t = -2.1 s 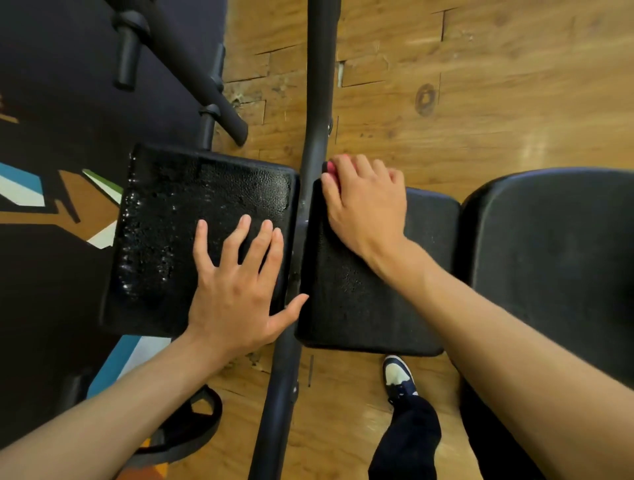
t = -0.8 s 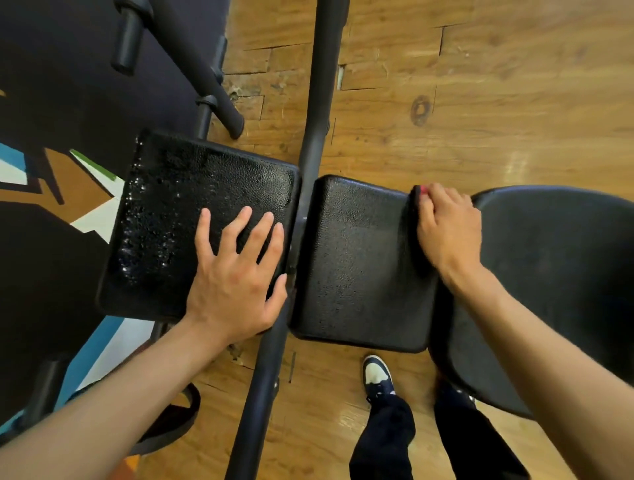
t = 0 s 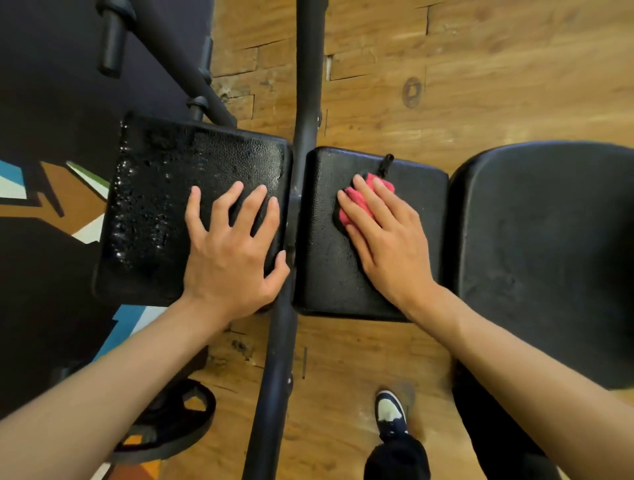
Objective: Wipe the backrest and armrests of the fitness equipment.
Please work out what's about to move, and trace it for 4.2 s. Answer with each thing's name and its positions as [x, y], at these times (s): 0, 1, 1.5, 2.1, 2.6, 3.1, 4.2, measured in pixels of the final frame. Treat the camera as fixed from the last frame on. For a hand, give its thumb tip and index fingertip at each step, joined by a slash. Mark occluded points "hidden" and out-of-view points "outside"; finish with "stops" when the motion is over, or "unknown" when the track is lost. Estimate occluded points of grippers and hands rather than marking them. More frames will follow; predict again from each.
pink cleaning cloth with black trim: [365, 198] [308, 297] [334, 303] [350, 302] [333, 291] [325, 222] [339, 182]
left hand: [276, 249]/[263, 202] [288, 242]/[263, 201] [295, 245]/[276, 210] [289, 255]/[267, 220] [288, 245]/[260, 203] [286, 248]/[262, 199] [280, 248]/[262, 201]
right hand: [352, 218]/[349, 189] [312, 313]/[282, 306] [339, 322]/[302, 314] [365, 311]/[325, 314] [337, 307]/[303, 298] [302, 243]/[306, 200] [322, 197]/[321, 164]

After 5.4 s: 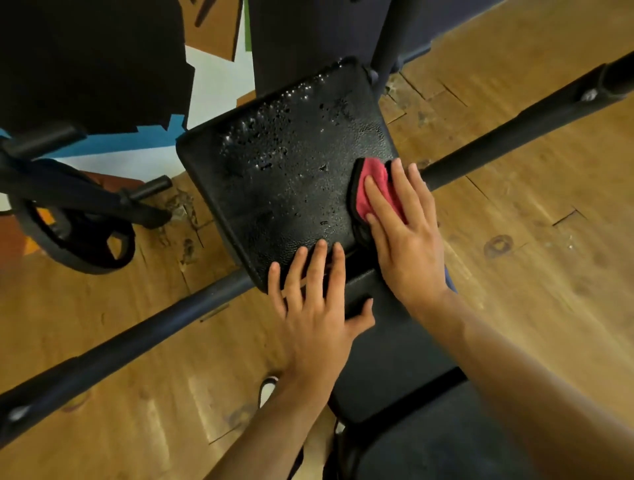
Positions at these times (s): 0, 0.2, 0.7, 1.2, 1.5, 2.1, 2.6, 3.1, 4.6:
pink cleaning cloth with black trim: [376, 191] [381, 203] [387, 189] [361, 133] [363, 139] [350, 77] [349, 74] [324, 44] [231, 114]
left hand: [360, 290]/[327, 248] [370, 289]/[326, 247] [371, 290]/[324, 247] [373, 292]/[327, 248] [372, 293]/[327, 249] [371, 295]/[331, 249] [368, 295]/[332, 249] [370, 297]/[333, 249] [376, 308]/[344, 280]
right hand: [375, 207]/[377, 175] [389, 229]/[385, 192] [374, 206]/[379, 165] [351, 156]/[346, 110] [352, 150]/[344, 106] [338, 96]/[322, 47] [335, 88]/[318, 47] [334, 58]/[310, 45] [223, 154]/[190, 127]

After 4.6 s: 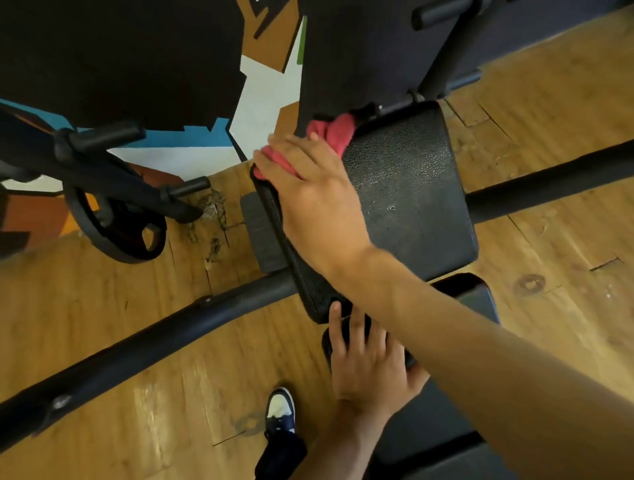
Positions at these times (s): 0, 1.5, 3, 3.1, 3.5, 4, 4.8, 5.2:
pink cleaning cloth with black trim: [309, 146] [321, 136] [389, 174] [405, 173] [394, 203] [393, 216] [395, 244] [343, 265]
left hand: [421, 350]/[388, 315] [415, 342]/[386, 301] [415, 335]/[383, 284] [415, 336]/[384, 290] [407, 350]/[396, 321] [432, 374]/[396, 324] [431, 373]/[400, 328] [430, 373]/[400, 333]
right hand: [295, 184]/[268, 155] [316, 171]/[287, 144] [382, 197]/[357, 180] [402, 185]/[387, 163] [390, 220]/[370, 202] [385, 234]/[370, 210] [399, 261]/[369, 250] [355, 284]/[330, 271]

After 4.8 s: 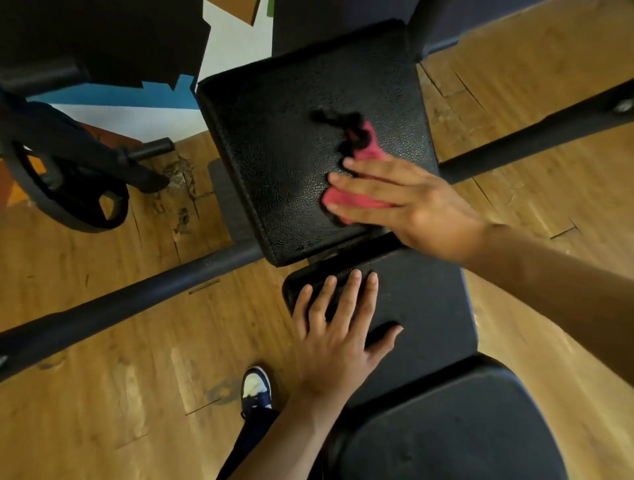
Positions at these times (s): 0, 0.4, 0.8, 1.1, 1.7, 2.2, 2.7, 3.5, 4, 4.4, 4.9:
pink cleaning cloth with black trim: [357, 178] [302, 202] [307, 208] [380, 165] [316, 200] [285, 212] [417, 125] [410, 105] [402, 21] [434, 65] [420, 41]
left hand: [394, 317]/[363, 273] [393, 318]/[364, 280] [392, 319]/[364, 278] [393, 318]/[365, 274] [392, 318]/[361, 278] [393, 319]/[364, 280] [395, 323]/[367, 276] [407, 315]/[395, 265] [423, 310]/[415, 263] stops
right hand: [361, 197]/[330, 186] [316, 224]/[287, 207] [307, 229]/[278, 220] [357, 197]/[338, 173] [318, 227]/[290, 215] [297, 228]/[261, 225] [411, 141]/[407, 113] [399, 137]/[400, 81] [388, 71]/outside [421, 85]/[419, 43] [410, 63]/[411, 12]

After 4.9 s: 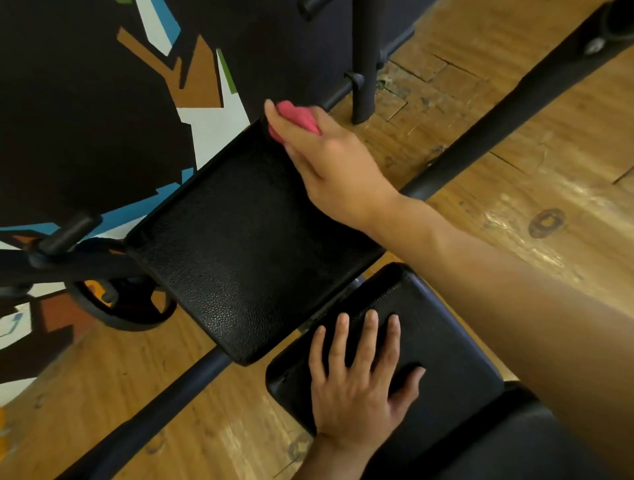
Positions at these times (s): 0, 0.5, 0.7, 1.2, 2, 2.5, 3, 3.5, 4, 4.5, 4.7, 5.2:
pink cleaning cloth with black trim: [295, 120] [267, 116] [268, 217] [221, 124] [133, 239] [136, 255] [139, 272] [161, 282] [189, 305] [226, 349] [168, 284] [152, 248]
left hand: [416, 364]/[389, 317] [413, 363]/[388, 317] [409, 366]/[385, 324] [396, 408]/[377, 356] [387, 392]/[364, 342] [378, 405]/[359, 353] [376, 413]/[356, 358] [377, 414]/[357, 357] [374, 417]/[358, 358] stops
right hand: [293, 144]/[277, 100] [284, 153]/[253, 101] [284, 246]/[232, 227] [213, 149]/[208, 141] [164, 256]/[140, 266] [169, 279]/[164, 288] [178, 283]/[187, 286] [193, 283]/[192, 293] [205, 309]/[209, 314] [236, 350]/[238, 360] [192, 270]/[186, 283] [161, 262]/[146, 258]

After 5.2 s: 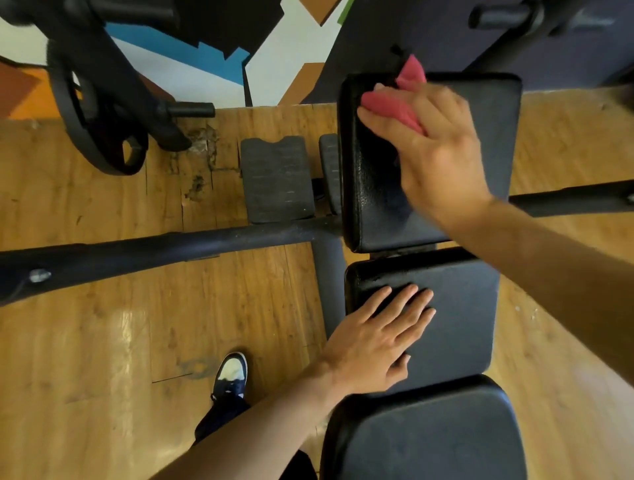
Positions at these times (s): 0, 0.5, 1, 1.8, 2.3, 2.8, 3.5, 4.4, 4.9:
pink cleaning cloth with black trim: [396, 102] [458, 194] [524, 370] outside outside outside outside outside outside
left hand: [401, 348]/[422, 299] [393, 353]/[420, 303] [429, 379]/[447, 329] outside outside outside outside outside outside
right hand: [393, 120]/[371, 106] [454, 214]/[442, 184] [508, 381]/[519, 352] outside outside outside outside outside outside

